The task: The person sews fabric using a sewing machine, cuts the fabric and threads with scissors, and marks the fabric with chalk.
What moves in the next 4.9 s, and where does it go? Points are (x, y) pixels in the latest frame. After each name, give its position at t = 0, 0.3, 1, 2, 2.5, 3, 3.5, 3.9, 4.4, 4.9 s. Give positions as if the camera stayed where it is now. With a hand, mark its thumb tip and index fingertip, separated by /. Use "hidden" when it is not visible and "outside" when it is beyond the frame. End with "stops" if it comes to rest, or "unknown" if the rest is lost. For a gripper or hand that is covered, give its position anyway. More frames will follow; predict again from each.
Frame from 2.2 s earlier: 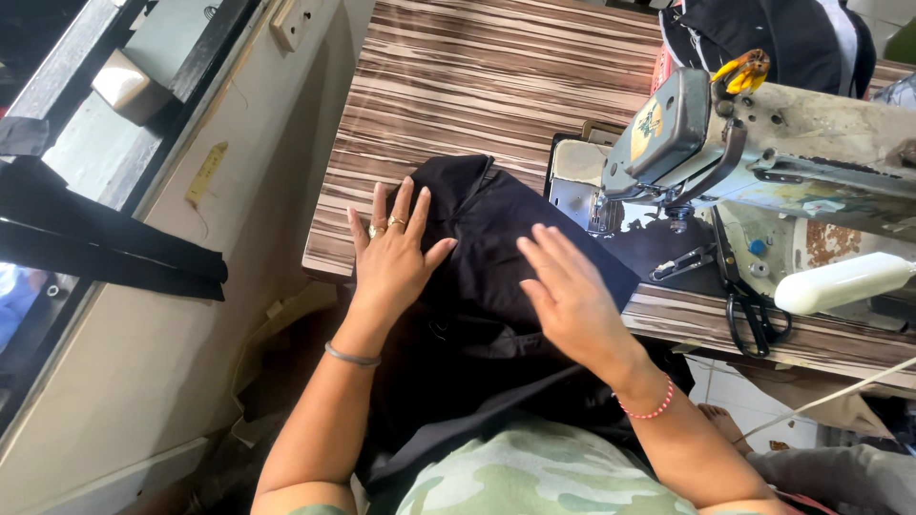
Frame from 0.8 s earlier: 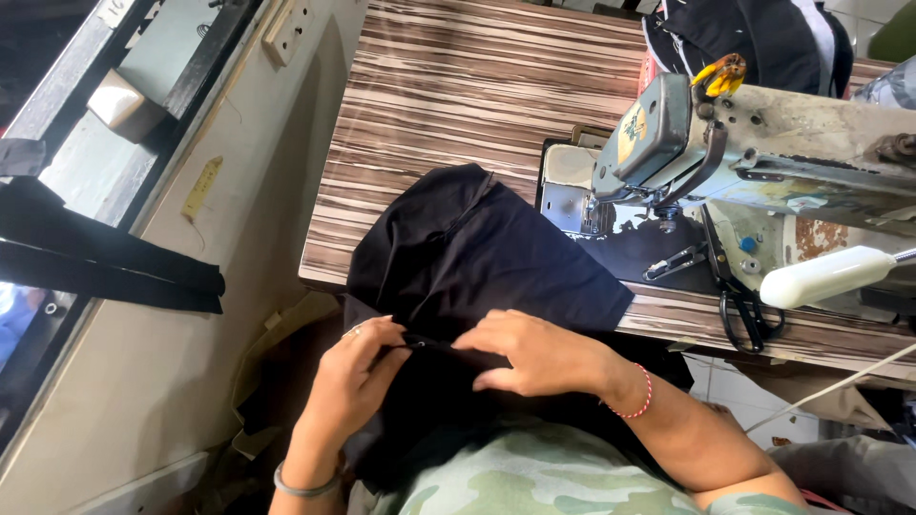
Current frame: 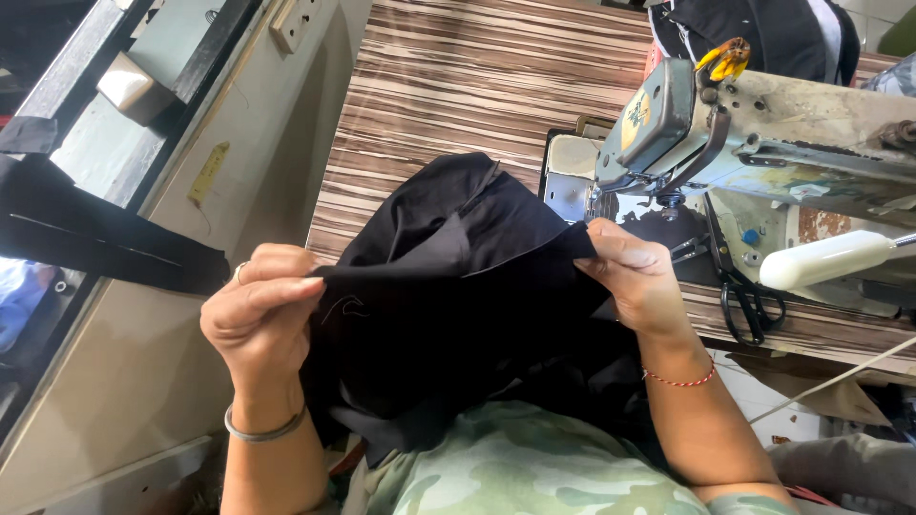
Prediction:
black trouser panel with pocket slit: (465, 215) hidden hidden hidden hidden (449, 246) (406, 134) (467, 161) (449, 158) (449, 158)
black trouser panel with curled white thread: (444, 336) (452, 294) (454, 287) (463, 277) (465, 276) (418, 238) (405, 121) (475, 135) (456, 135) (456, 135)
black fabric piece: hidden hidden hidden hidden hidden hidden (497, 364) (497, 364) (493, 364) (539, 370)
left hand: (335, 278)/(320, 280) (357, 242)/(373, 209) (423, 251)/(400, 208) (462, 272)/(466, 253) (433, 272)/(409, 233) (343, 198)/(323, 167) outside (490, 128)/(445, 77) (477, 164)/(476, 126) (533, 334)/(516, 329)
right hand: (569, 256)/(567, 252) (559, 230)/(558, 199) (545, 238)/(547, 217) (500, 193)/(503, 190) (509, 187)/(511, 177) (545, 245)/(540, 223) (577, 387)/(564, 359) (565, 383)/(546, 379) (562, 365)/(557, 371) (610, 347)/(607, 313)

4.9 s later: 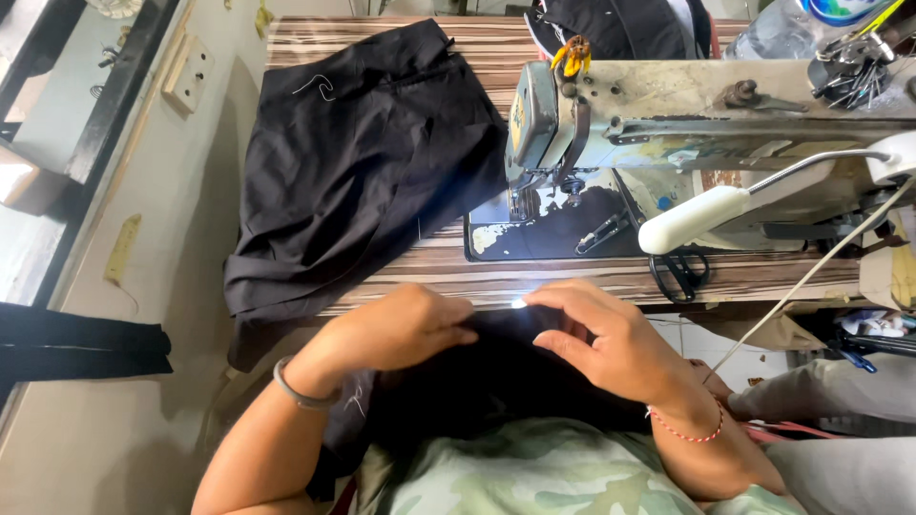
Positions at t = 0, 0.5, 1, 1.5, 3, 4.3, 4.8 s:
black fabric piece: (479, 372) (452, 393) (430, 375) (430, 375) (401, 312) (384, 308) (215, 253)
left hand: (470, 339)/(454, 337) (409, 384)/(420, 381) (302, 437)/(292, 438) (248, 450)/(245, 462) (291, 229)/(276, 243) (501, 305)/(471, 311) unknown
right hand: (538, 335)/(528, 303) (493, 415)/(463, 404) (484, 296)/(474, 294) (496, 271)/(485, 272) (563, 345)/(561, 341) (477, 267)/(487, 278) (525, 352)/(541, 357)

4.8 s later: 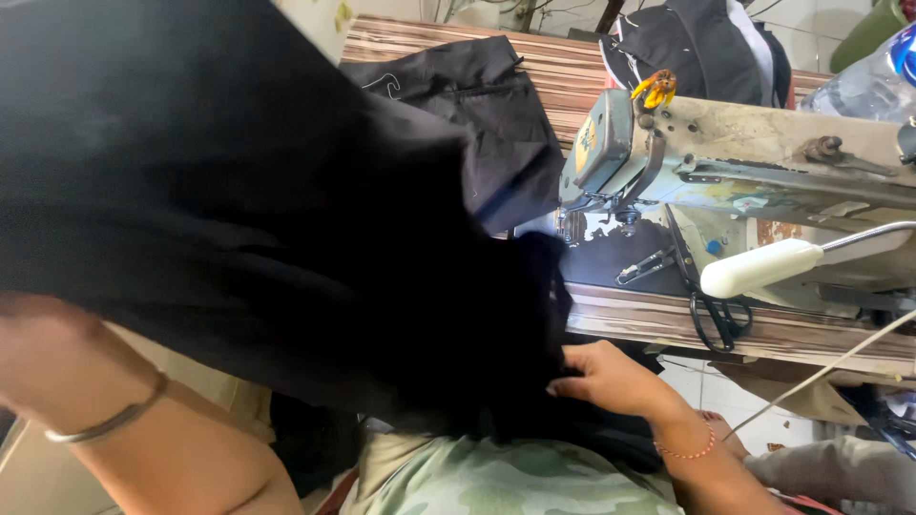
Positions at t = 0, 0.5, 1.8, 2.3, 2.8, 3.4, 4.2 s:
black trouser panel with curled white thread: (465, 114) (465, 114) (412, 165) (339, 357) (639, 431) (635, 413) (405, 241)
black fabric piece: (272, 229) (111, 320) hidden hidden hidden hidden hidden
right hand: (553, 373)/(568, 381) (631, 326)/(623, 328) (451, 228)/(437, 222) (523, 418)/(510, 366) (821, 479)/(843, 449) (728, 454)/(628, 372) (617, 132)/(598, 135)

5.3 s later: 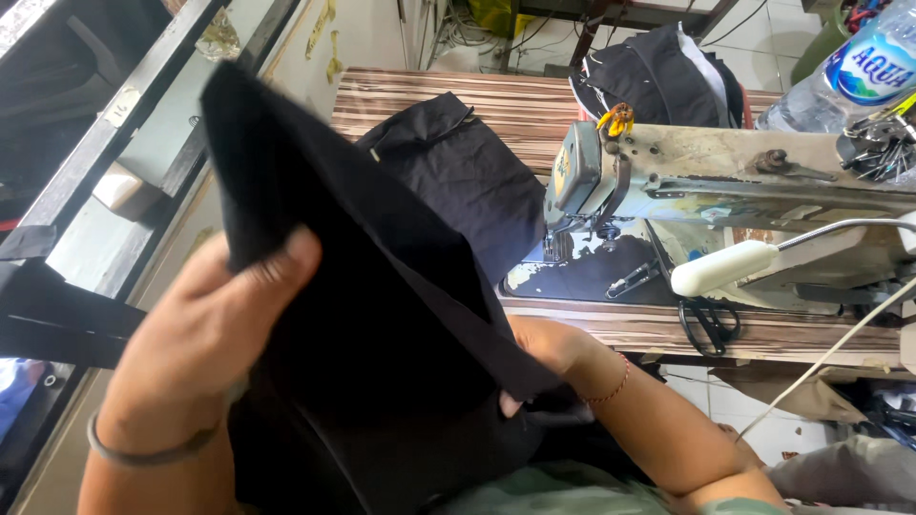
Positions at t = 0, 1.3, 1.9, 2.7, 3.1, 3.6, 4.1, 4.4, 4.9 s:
black trouser panel with pocket slit: (458, 179) (449, 315) (457, 326) (465, 324) stops
left hand: (311, 245)/(342, 245) (455, 345)/(435, 295) (414, 316)/(416, 304) (455, 256)/(444, 213) (488, 325)/(475, 282) (458, 326)/(479, 284) (480, 334)/(474, 289) (491, 327)/(483, 285) (491, 329)/(483, 286)
right hand: (510, 408)/(457, 375) (544, 381)/(521, 370) (551, 381)/(526, 386) (587, 364)/(577, 339) (582, 375)/(554, 366) (565, 387)/(536, 384) (591, 363)/(567, 339) (607, 349)/(596, 331) (714, 279)/(712, 260)

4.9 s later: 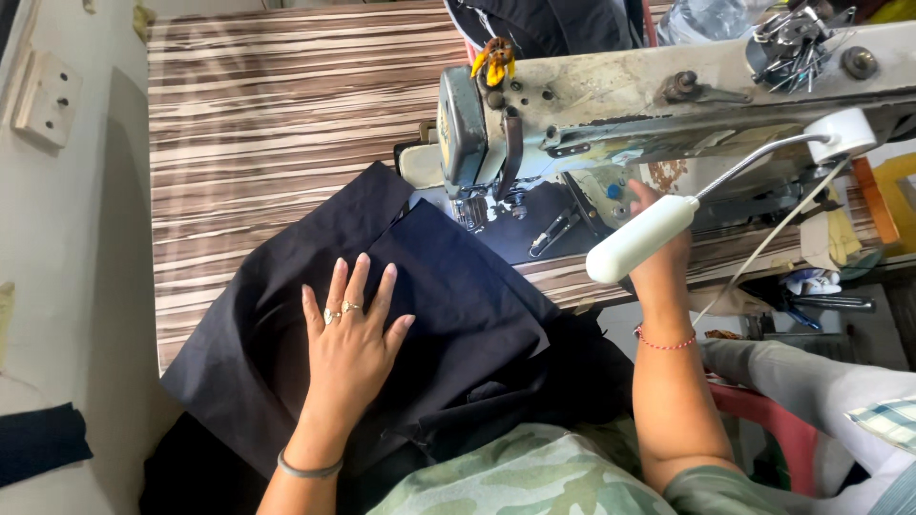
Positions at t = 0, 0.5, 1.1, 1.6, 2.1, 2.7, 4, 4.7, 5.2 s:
black trouser panel with pocket slit: (372, 322) (372, 322) (372, 322) (372, 322) (372, 322) (382, 325) (268, 335) (406, 307) (444, 312)
blue tailor's chalk: (614, 190) (609, 189) (618, 181) (432, 299) (424, 268) hidden (590, 183) stops
left hand: (411, 318)/(392, 271) (413, 316)/(394, 269) (410, 315)/(390, 270) (413, 317)/(379, 282) (415, 318)/(381, 285) (319, 238)/(300, 231) outside (244, 202)/(230, 213) (415, 300)/(397, 259)
right hand: (632, 211)/(628, 191) (612, 191)/(612, 183) (623, 188)/(613, 172) (445, 295)/(433, 296) (439, 260)/(425, 267) (598, 194)/(588, 176) (388, 430)/(343, 377) (502, 363)/(492, 351) (556, 342)/(579, 364)

